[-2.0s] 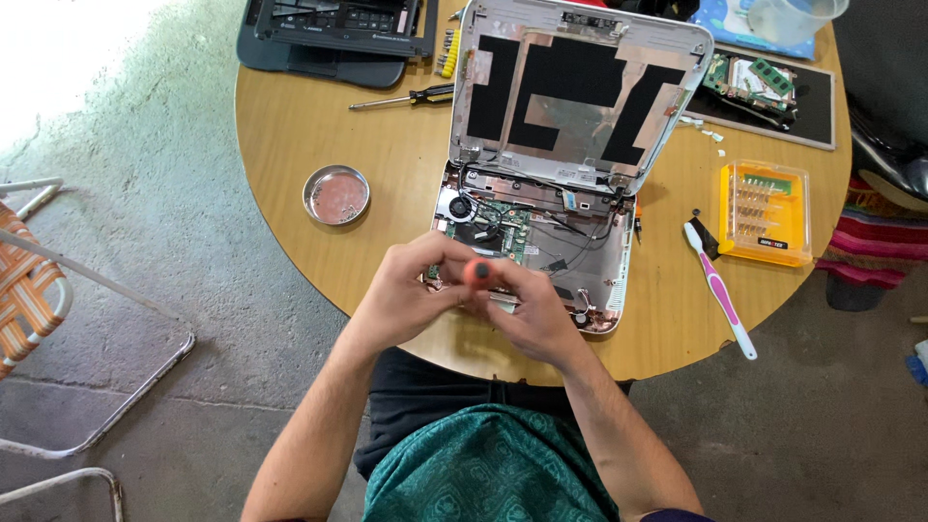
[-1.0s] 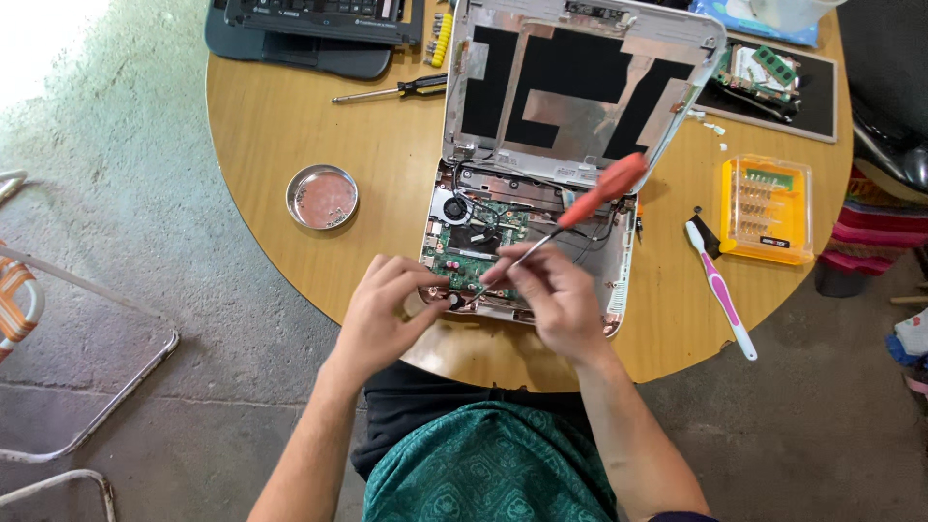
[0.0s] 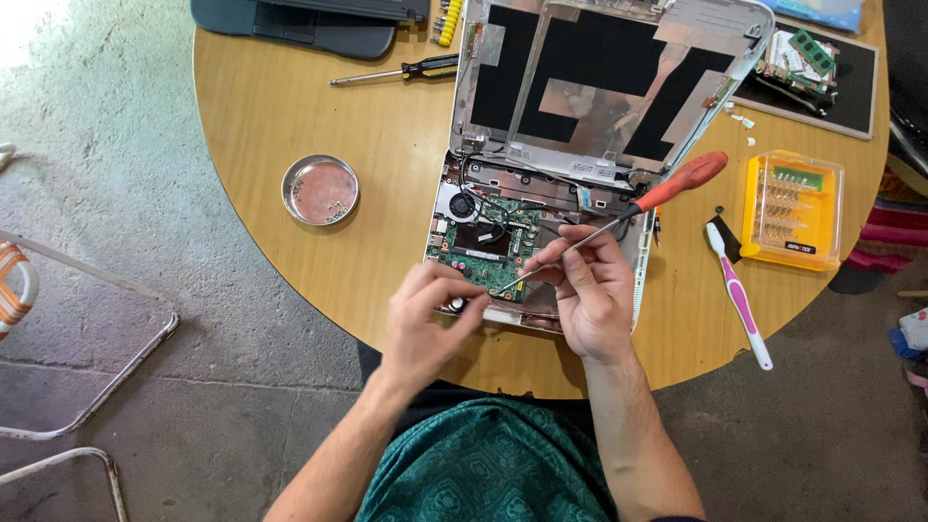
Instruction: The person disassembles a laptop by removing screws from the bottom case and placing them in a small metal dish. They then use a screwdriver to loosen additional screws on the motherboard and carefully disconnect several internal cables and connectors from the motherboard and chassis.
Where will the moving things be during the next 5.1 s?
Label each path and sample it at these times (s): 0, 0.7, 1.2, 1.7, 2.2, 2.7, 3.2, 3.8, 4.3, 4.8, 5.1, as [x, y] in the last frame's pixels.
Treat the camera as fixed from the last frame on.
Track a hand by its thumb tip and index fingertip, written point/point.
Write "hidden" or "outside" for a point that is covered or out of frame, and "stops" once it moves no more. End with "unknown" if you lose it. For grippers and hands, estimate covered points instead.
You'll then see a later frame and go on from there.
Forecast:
red-handled screwdriver: [647, 202] [549, 230] [507, 248] [502, 257] [498, 268] [487, 284] [452, 306] [461, 288] [442, 307] [448, 296] [447, 317]
left hand: [485, 296]/[483, 290] [394, 245]/[383, 241] [353, 291]/[349, 276] [375, 277]/[372, 266] [372, 279]/[370, 269] [376, 282]/[373, 271] [485, 308]/[453, 303] [455, 304]/[459, 303] [467, 320]/[456, 309] [457, 303]/[445, 299] [453, 317]/[443, 313]
right hand: [572, 253]/[566, 229] [488, 276]/[474, 258] [463, 284]/[448, 268] [457, 288]/[443, 273] [457, 291]/[441, 277] [451, 297]/[434, 288] [451, 311]/[450, 315] [456, 304]/[463, 317] [437, 314]/[448, 302] [435, 314]/[441, 294] [442, 316]/[439, 317]

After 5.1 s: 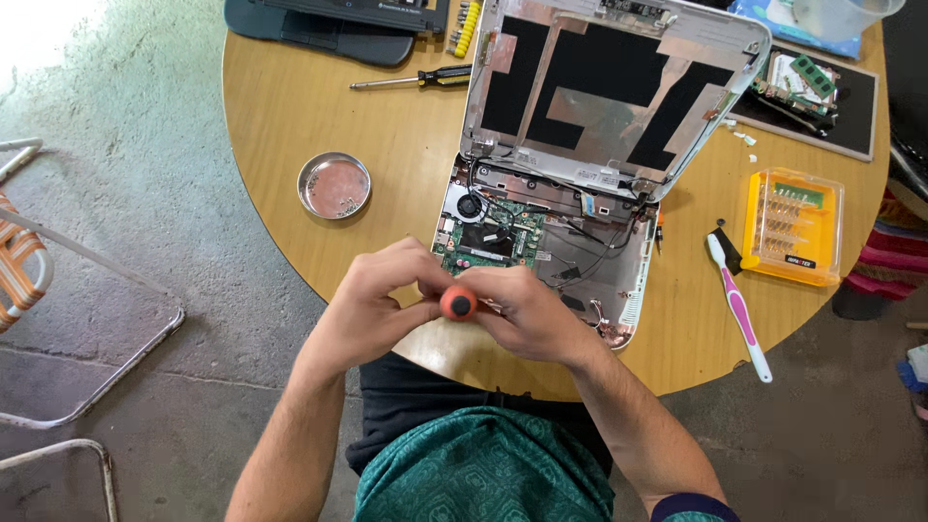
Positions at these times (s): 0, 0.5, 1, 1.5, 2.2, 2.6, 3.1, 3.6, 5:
red-handled screwdriver: [458, 302] [592, 215] [630, 200] [622, 195] [754, 275] [682, 264] [673, 256] [661, 247] [661, 247]
left hand: [463, 305]/[454, 300] [461, 304]/[451, 269] [483, 292]/[479, 281] [402, 225]/[399, 221] [409, 195]/[407, 204] [400, 186]/[404, 197] [411, 285]/[409, 279] [451, 286]/[441, 291] [443, 272]/[433, 278]
right hand: [452, 307]/[449, 308] [500, 262]/[492, 246] [537, 247]/[529, 231] [533, 245]/[526, 233] [696, 330]/[698, 310] [680, 319]/[680, 310] [671, 302]/[678, 294] [473, 302]/[481, 302] [458, 284]/[453, 268]

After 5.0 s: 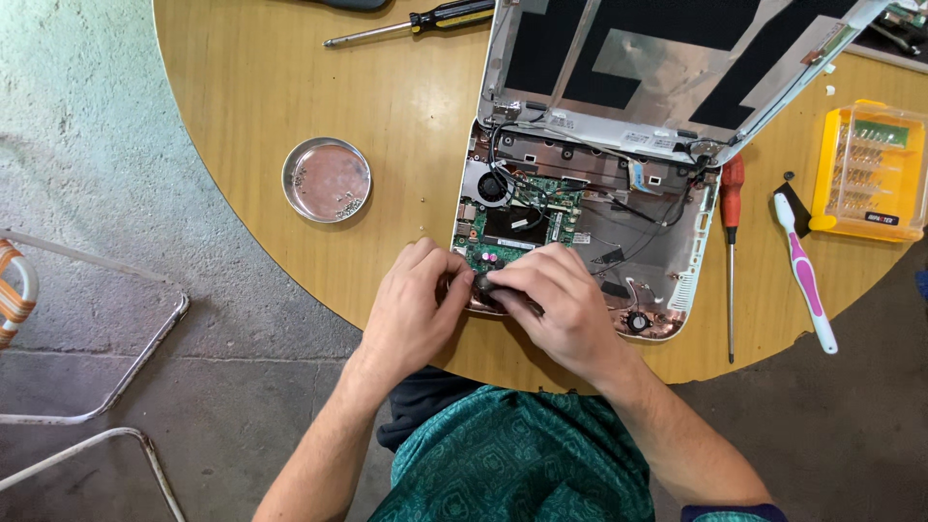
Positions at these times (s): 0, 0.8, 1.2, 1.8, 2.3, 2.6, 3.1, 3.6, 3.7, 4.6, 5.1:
left hand: [471, 274]/[461, 283] [473, 278]/[463, 283] [473, 277]/[465, 281] [486, 296]/[495, 261] [479, 305]/[487, 314] [480, 297]/[478, 302] [476, 294]/[471, 293] [471, 299]/[462, 293] [471, 299]/[464, 292] [480, 298]/[475, 298] [490, 327]/[489, 292]
right hand: [493, 292]/[486, 275] [497, 290]/[488, 286] [503, 289]/[486, 284] [500, 283]/[488, 284] [491, 302]/[486, 300] [502, 302]/[496, 303] [514, 314]/[502, 307] [508, 325]/[505, 310] [508, 322]/[505, 309] [514, 317]/[511, 310] [518, 319]/[516, 298]

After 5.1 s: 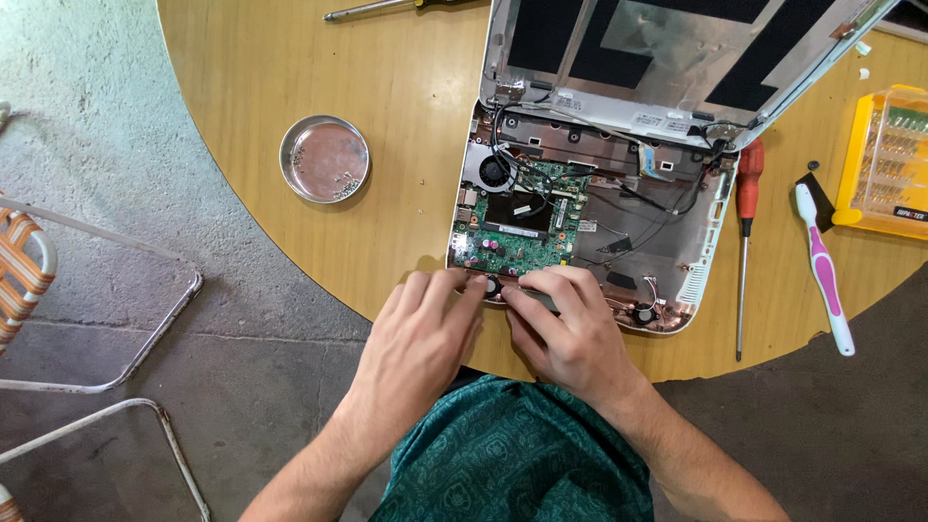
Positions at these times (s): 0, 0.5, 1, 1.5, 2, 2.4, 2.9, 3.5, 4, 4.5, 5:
red-handled screwdriver: [747, 218] [747, 218] [747, 218] [747, 218] [747, 218] [747, 218] [746, 214] [722, 213] [562, 138] [596, 130] [839, 216]
left hand: [480, 315]/[481, 278] [469, 327]/[486, 282] [460, 321]/[485, 284] [457, 330]/[484, 286] [452, 342]/[456, 323] [477, 324]/[491, 293] [471, 314]/[495, 296] [470, 318]/[480, 285] [466, 322]/[477, 290] [459, 317]/[470, 298] [555, 289]/[552, 265]
right hand: [510, 307]/[509, 285] [505, 310]/[506, 285] [506, 310]/[501, 281] [505, 308]/[500, 282] [504, 308]/[489, 287] [512, 328]/[508, 295] [736, 260]/[755, 271] [597, 234]/[592, 241] [478, 155]/[482, 159] [497, 146]/[499, 146] [743, 227]/[714, 236]

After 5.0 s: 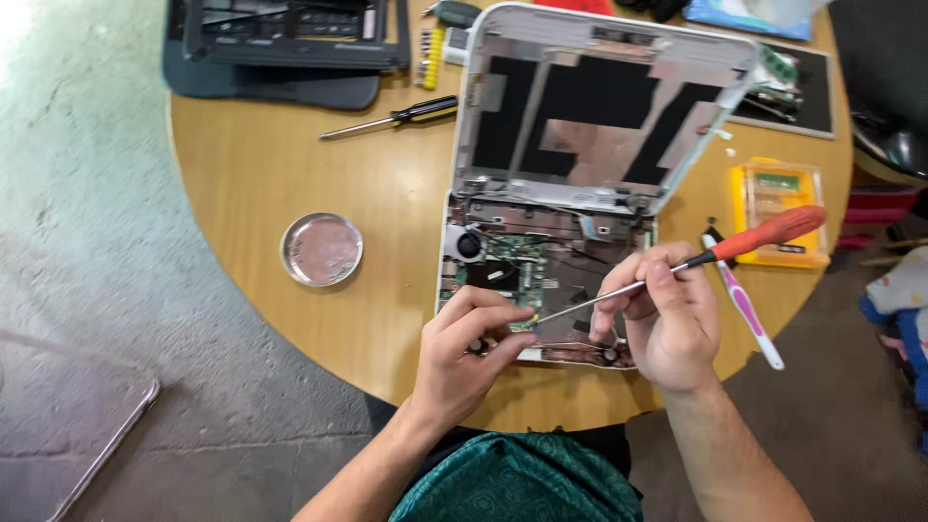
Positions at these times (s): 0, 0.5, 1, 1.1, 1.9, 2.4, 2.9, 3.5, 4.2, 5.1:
red-handled screwdriver: [722, 251] [740, 265] [729, 303] [701, 310] [605, 320] [594, 339] [603, 339] [593, 343] [593, 346] [639, 314]
left hand: [535, 330]/[531, 309] [547, 341]/[545, 336] [535, 351]/[530, 343] [535, 361]/[509, 315] [471, 362]/[480, 350] [466, 360]/[478, 350] [470, 367]/[482, 354] [468, 366]/[484, 353] [466, 368]/[480, 356] [488, 356]/[483, 351]
right hand: [663, 266]/[645, 274] [682, 279]/[662, 289] [609, 327]/[580, 339] [584, 333]/[558, 341] [530, 331]/[516, 338] [520, 342]/[508, 347] [527, 338]/[513, 342] [522, 342]/[511, 345] [521, 343]/[512, 347] [551, 330]/[528, 344]

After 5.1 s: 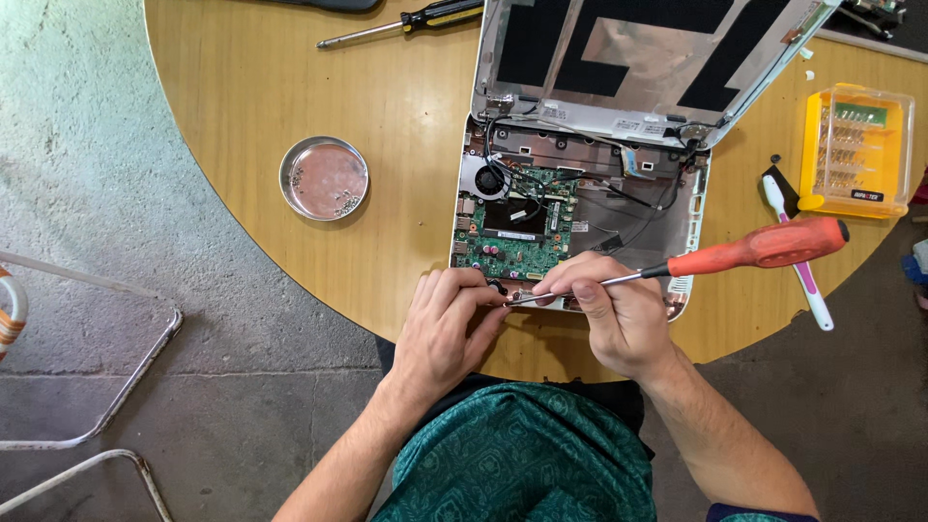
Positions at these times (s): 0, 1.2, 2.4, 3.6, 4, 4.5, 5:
red-handled screwdriver: [687, 264] [648, 277] [622, 298] [543, 307] [557, 311] [575, 315] hidden
left hand: [506, 304]/[500, 298] [497, 300]/[498, 295] [489, 296]/[495, 290] [527, 317]/[539, 321] [562, 347]/[575, 308] [545, 320]/[584, 321] [533, 288]/[526, 324]
right hand: [581, 278]/[552, 293] [555, 280]/[537, 287] [536, 292]/[525, 296] [483, 309]/[502, 303] [504, 298]/[521, 302] [670, 384]/[709, 348] [577, 372]/[546, 343]

